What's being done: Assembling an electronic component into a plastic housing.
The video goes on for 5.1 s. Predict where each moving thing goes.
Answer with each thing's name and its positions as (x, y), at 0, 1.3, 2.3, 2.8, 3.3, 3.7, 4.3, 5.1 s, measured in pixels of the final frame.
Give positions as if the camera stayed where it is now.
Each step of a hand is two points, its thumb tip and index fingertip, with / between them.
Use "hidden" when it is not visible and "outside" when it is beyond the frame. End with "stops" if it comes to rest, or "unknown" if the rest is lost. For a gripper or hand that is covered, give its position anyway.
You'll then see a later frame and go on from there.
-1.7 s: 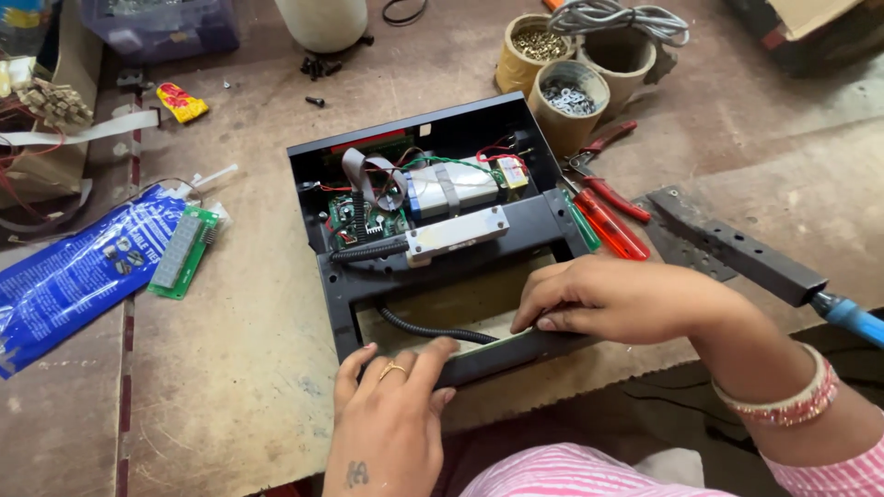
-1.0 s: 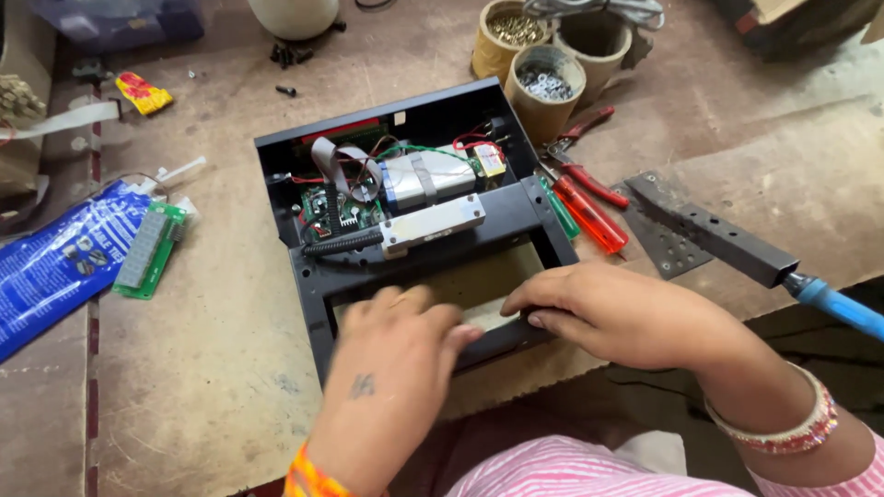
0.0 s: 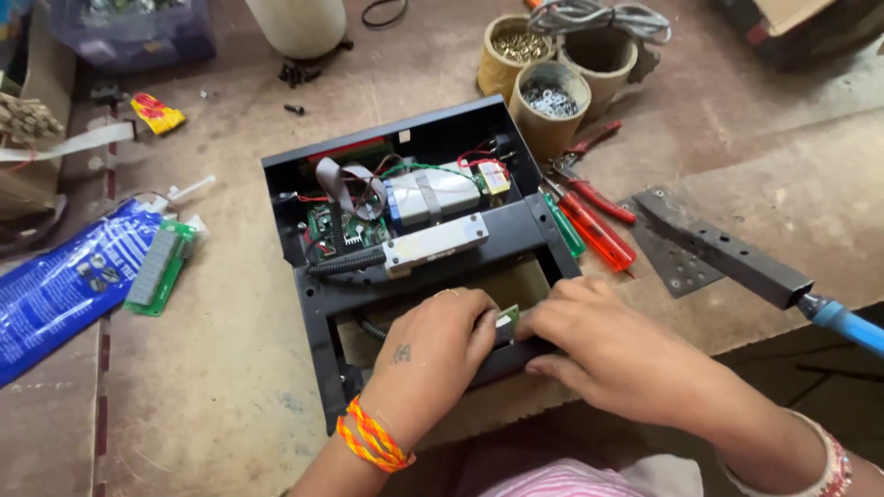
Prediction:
green circuit board: (504, 318) hidden (515, 337) (522, 338) (516, 324) (524, 338) (521, 335) (509, 335)
left hand: (491, 317)/(485, 315) (482, 322)/(480, 318) (489, 333)/(492, 326) (502, 338)/(495, 328) (499, 330)/(492, 332) (509, 339)/(500, 339) (520, 338)/(512, 339) (505, 348)/(510, 334)
right hand: (533, 368)/(518, 335) (531, 349)/(510, 351) (539, 376)/(535, 334) (543, 371)/(549, 334) (540, 364)/(546, 321) (543, 373)/(549, 333) (541, 372)/(547, 334) (541, 370)/(544, 339)

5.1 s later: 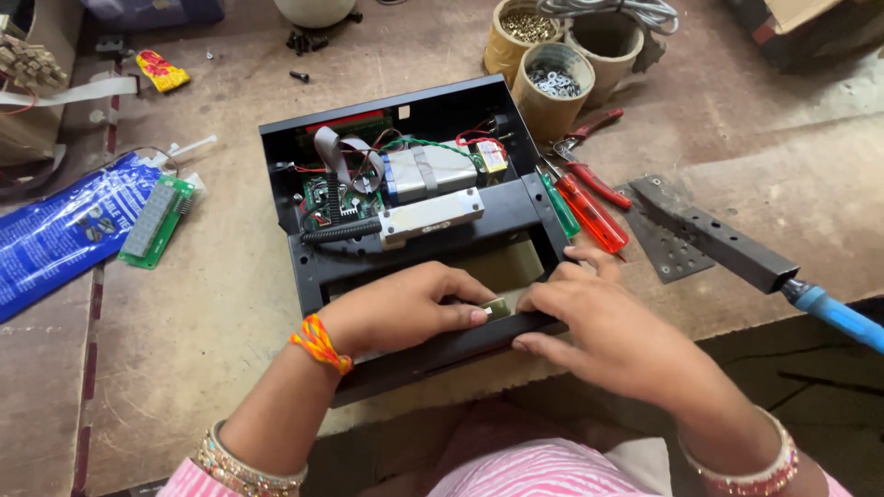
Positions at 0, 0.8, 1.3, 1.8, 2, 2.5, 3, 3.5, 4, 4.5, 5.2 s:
left hand: (490, 321)/(496, 309) (488, 329)/(499, 315) (482, 327)/(502, 321) (497, 323)/(500, 319) (493, 307)/(491, 304) (494, 320)/(493, 314) (486, 334)/(490, 328) (508, 373)/(489, 340) (497, 359)/(490, 325) (508, 362)/(487, 335) (503, 356)/(477, 333)
right hand: (524, 345)/(528, 315) (520, 348)/(523, 318) (523, 348)/(534, 313) (513, 346)/(523, 313) (514, 353)/(517, 324) (515, 353)/(516, 321) (514, 357)/(518, 326) (524, 353)/(516, 319) (518, 352)/(513, 321) (528, 316)/(513, 302) (519, 35)/(520, 21)

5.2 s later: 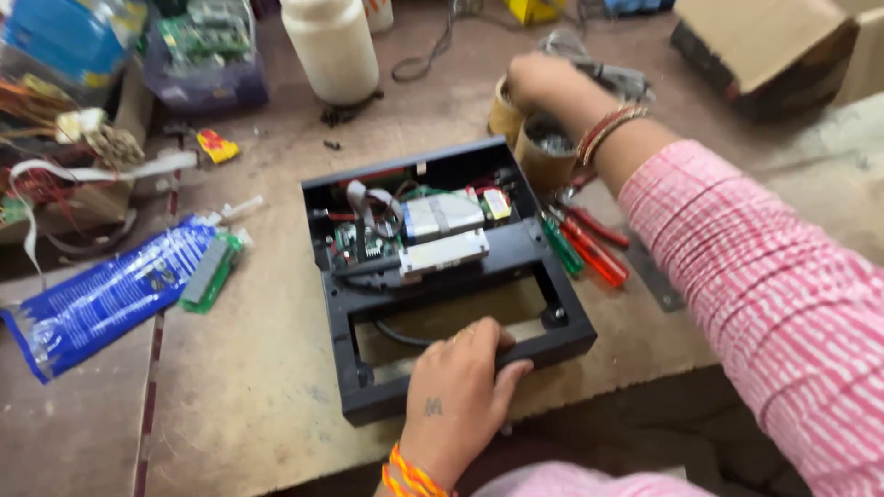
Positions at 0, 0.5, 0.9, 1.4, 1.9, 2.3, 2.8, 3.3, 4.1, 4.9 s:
black housing with electronics: (437, 266) (440, 267) (445, 255) (450, 264) (448, 261) (450, 260) (453, 257) (448, 265) (435, 273) (454, 274)
left hand: (528, 369)/(503, 349) (524, 373)/(499, 352) (526, 365)/(503, 342) (521, 373)/(502, 343) (524, 369)/(492, 341) (526, 367)/(490, 337) (527, 369)/(503, 336) (520, 377)/(508, 339) (510, 376)/(485, 347) (527, 386)/(499, 337)
right hand: (524, 102)/(525, 90) (526, 103)/(525, 98) (539, 271)/(524, 262) (524, 340)/(510, 338) (517, 340)/(506, 338) (520, 339)/(506, 341) (525, 336)/(517, 338) (524, 344)/(520, 342) (522, 339)/(510, 341) (528, 342)/(518, 340)

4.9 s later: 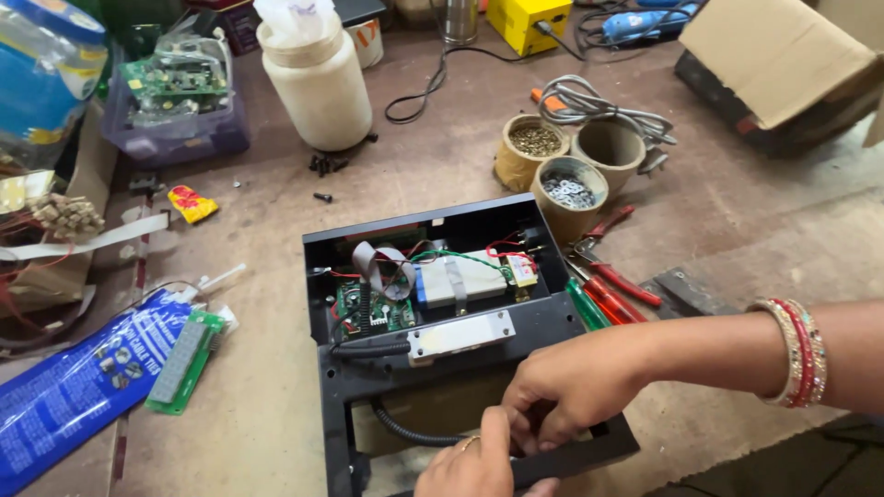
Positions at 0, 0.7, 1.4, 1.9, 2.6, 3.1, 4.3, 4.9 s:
left hand: (547, 485)/(510, 425) (560, 467)/(506, 453) (545, 483)/(512, 444) (550, 493)/(507, 468) (550, 496)/(509, 463) outside/(510, 477) (552, 495)/(510, 456) outside/(500, 413)
right hand: (550, 451)/(536, 446) (544, 454)/(537, 448) (536, 447)/(519, 449) (549, 453)/(528, 459) (543, 469)/(525, 465) (544, 462)/(529, 456) (549, 475)/(526, 470) (556, 481)/(549, 466)

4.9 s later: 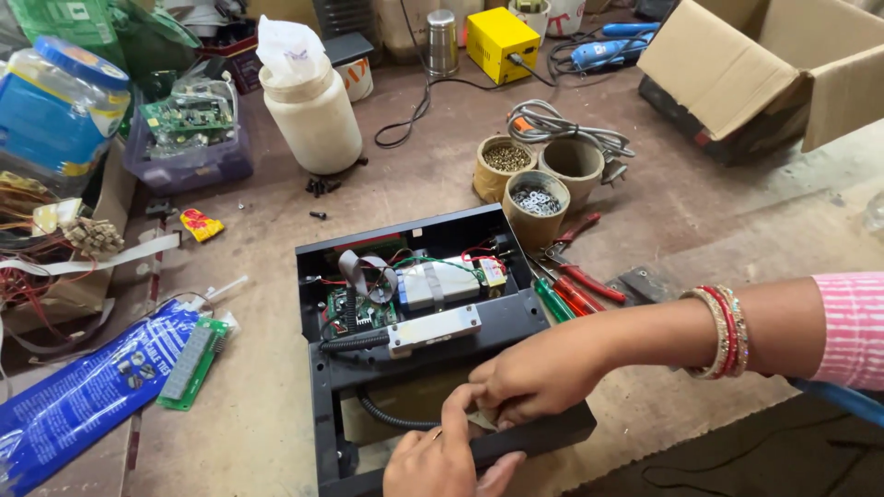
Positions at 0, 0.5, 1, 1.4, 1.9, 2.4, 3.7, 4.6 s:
black housing with electronics: (428, 341) (429, 340) (430, 341) (429, 340) (436, 338) (435, 338) (453, 322) (446, 324)
left hand: (512, 458)/(469, 382) (515, 464)/(461, 359) (520, 466)/(458, 363) (519, 466)/(466, 359) (523, 450)/(480, 359) (531, 446)/(481, 356) (489, 450)/(478, 420) (453, 454)/(442, 421)
right hand: (512, 431)/(509, 422) (520, 428)/(503, 432) (519, 431)/(510, 428) (518, 431)/(514, 426) (527, 420)/(518, 420) (525, 420)/(524, 414) (513, 164)/(514, 151) (479, 271)/(471, 273)

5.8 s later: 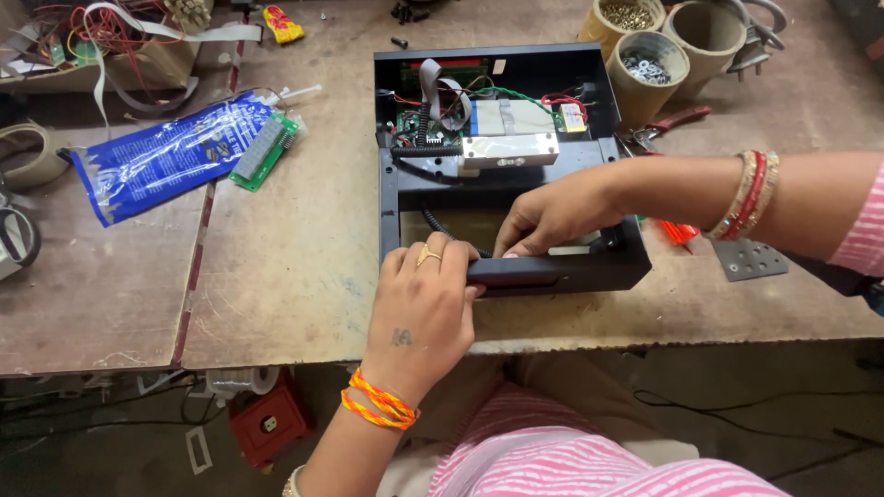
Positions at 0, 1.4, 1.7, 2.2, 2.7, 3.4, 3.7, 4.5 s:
left hand: (475, 291)/(472, 262) (462, 285)/(461, 254) (463, 287)/(460, 266) (466, 290)/(468, 265) (465, 287)/(463, 265) (455, 292)/(457, 261) (456, 284)/(456, 262) (464, 296)/(462, 273)
right hand: (509, 265)/(500, 276) (503, 271)/(502, 287) (508, 277)/(506, 290) (501, 302)/(497, 278) (497, 275)/(488, 282) (486, 286)/(472, 288) (484, 270)/(473, 287) (495, 312)/(491, 268)

